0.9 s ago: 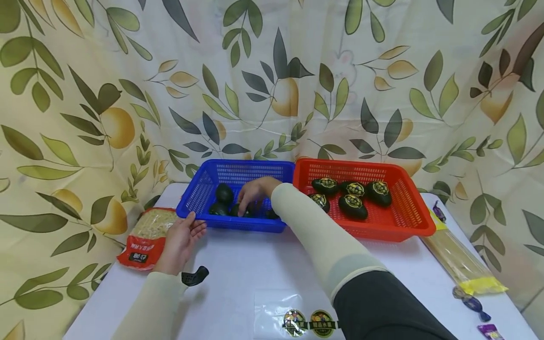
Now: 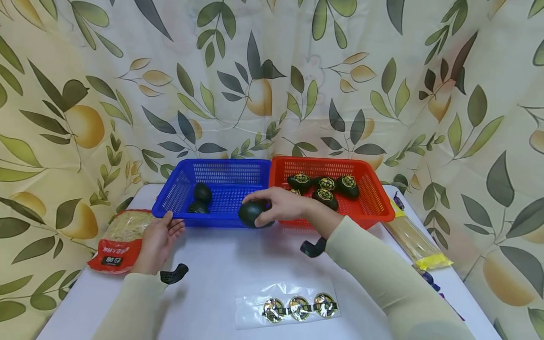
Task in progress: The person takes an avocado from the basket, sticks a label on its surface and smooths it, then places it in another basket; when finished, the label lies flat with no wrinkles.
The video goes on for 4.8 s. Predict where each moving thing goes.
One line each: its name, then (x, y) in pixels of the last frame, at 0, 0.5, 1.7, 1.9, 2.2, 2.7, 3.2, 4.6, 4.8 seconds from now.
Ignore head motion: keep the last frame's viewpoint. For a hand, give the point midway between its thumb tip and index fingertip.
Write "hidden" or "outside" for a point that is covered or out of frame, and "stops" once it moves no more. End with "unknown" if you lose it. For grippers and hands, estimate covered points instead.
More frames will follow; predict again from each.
dark green avocado: (252, 212) (272, 248) (285, 249) stops
round black and gold label: (274, 310) (274, 310) (274, 310) (272, 308) (272, 307) (274, 306) (283, 275) (277, 235) (276, 235)
left hand: (181, 212) (181, 212) (272, 301) (273, 302) (273, 304) (273, 304) (286, 276) (280, 236) (279, 237)
right hand: (259, 213) (280, 248) (282, 294) (280, 305) (279, 309) (285, 299) (292, 268) (292, 233) (291, 235)

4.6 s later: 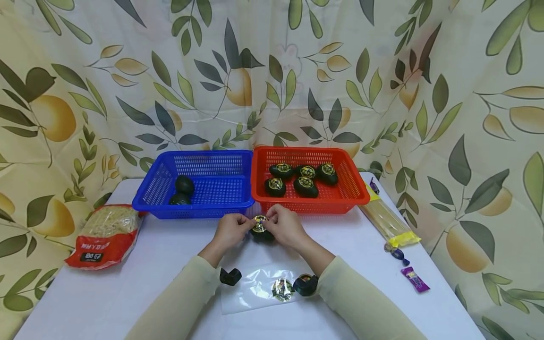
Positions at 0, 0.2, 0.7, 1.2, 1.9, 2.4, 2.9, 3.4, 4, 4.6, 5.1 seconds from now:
dark green avocado: (263, 231) (263, 231) (265, 230) (264, 229) (264, 229) (265, 230) (294, 228) (324, 183) (330, 178) (330, 190) (330, 190)
round black and gold label: (260, 224) (259, 224) (263, 225) (260, 222) (261, 224) (263, 225) (295, 223) (325, 180) (328, 184) stops
left hand: (263, 225) (262, 225) (269, 220) (268, 222) (268, 220) (267, 225) (277, 214) (287, 201) (286, 202) (277, 207) (168, 206)
right hand: (274, 221) (274, 223) (277, 223) (272, 222) (272, 221) (269, 227) (303, 225) (332, 183) (331, 176) (319, 172) (237, 177)

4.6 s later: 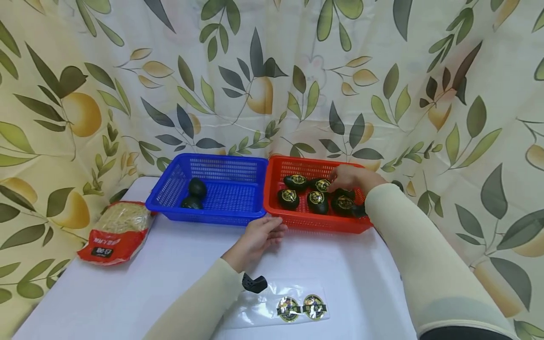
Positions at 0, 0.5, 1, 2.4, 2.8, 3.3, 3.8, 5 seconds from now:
dark green avocado: (197, 188) (197, 188) (197, 188) (225, 185) (261, 216) (276, 244) (279, 247) (282, 246)
left hand: (290, 220) (181, 208) (173, 206) stops
right hand: (336, 186) (251, 184) (215, 183) (229, 187) (267, 219) (284, 244) (288, 241) (295, 313)

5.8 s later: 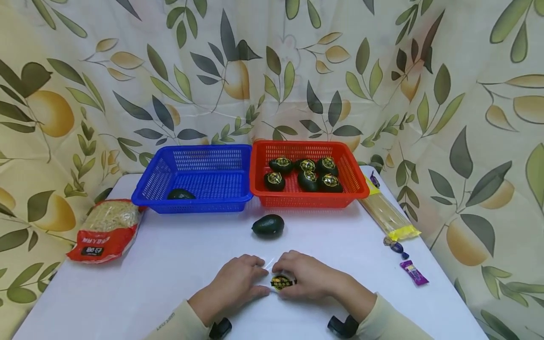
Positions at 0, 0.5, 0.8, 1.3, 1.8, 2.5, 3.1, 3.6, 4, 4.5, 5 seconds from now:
round black and gold label: (281, 281) (279, 270) (282, 267) (270, 249) (268, 233) (272, 220) stops
left hand: (279, 282) (279, 284) (281, 281) (277, 250) (270, 236) (273, 222) (276, 220) (275, 221) (277, 223) stops
right hand: (286, 283) (292, 277) (294, 265) (284, 258) (286, 232) (289, 219) (283, 218) (279, 220) (281, 222) (279, 224) (277, 227)

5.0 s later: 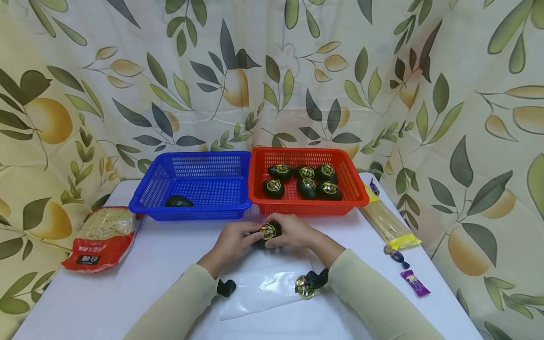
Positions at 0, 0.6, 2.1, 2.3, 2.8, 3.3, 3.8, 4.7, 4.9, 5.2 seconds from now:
dark green avocado: (269, 234) (295, 208) (289, 185) stops
dark green avocado: (178, 202) (178, 202) (178, 202) (178, 202) (178, 202) (178, 202) (178, 202) (183, 203) (184, 194) (206, 182)
round black and gold label: (269, 230) (300, 202) hidden (290, 179) stops
left hand: (273, 232) (276, 216) (278, 203) (273, 209) (192, 213) (159, 208) stops
right hand: (276, 234) (307, 206) (295, 175) (295, 169) (252, 181) (214, 186) (204, 179) (186, 203) (190, 195) (213, 185)

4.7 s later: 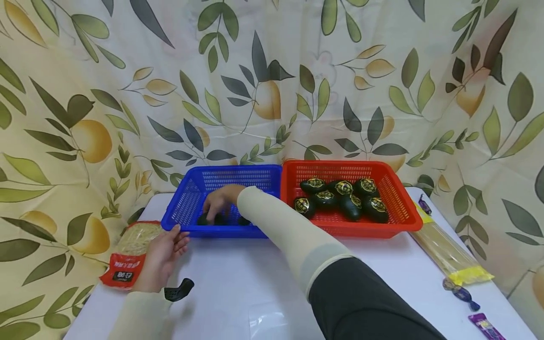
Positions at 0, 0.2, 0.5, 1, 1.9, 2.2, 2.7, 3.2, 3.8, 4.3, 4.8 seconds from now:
dark green avocado: (212, 219) (213, 211) (236, 201) (300, 253) (310, 260) stops
round black and gold label: (346, 323) (346, 323) (346, 323) (346, 323) (346, 323) (346, 323) (346, 321) (348, 326) (335, 295) (308, 248) (306, 248)
left hand: (189, 227) (191, 226) (191, 227) (190, 227) (254, 253) (337, 317) (345, 325) (346, 326) (337, 295) (312, 250) (310, 250)
right hand: (215, 218) (218, 211) (242, 202) (306, 252) (320, 261) (333, 275) (354, 322) (364, 322) (348, 292) (330, 247) (326, 246)

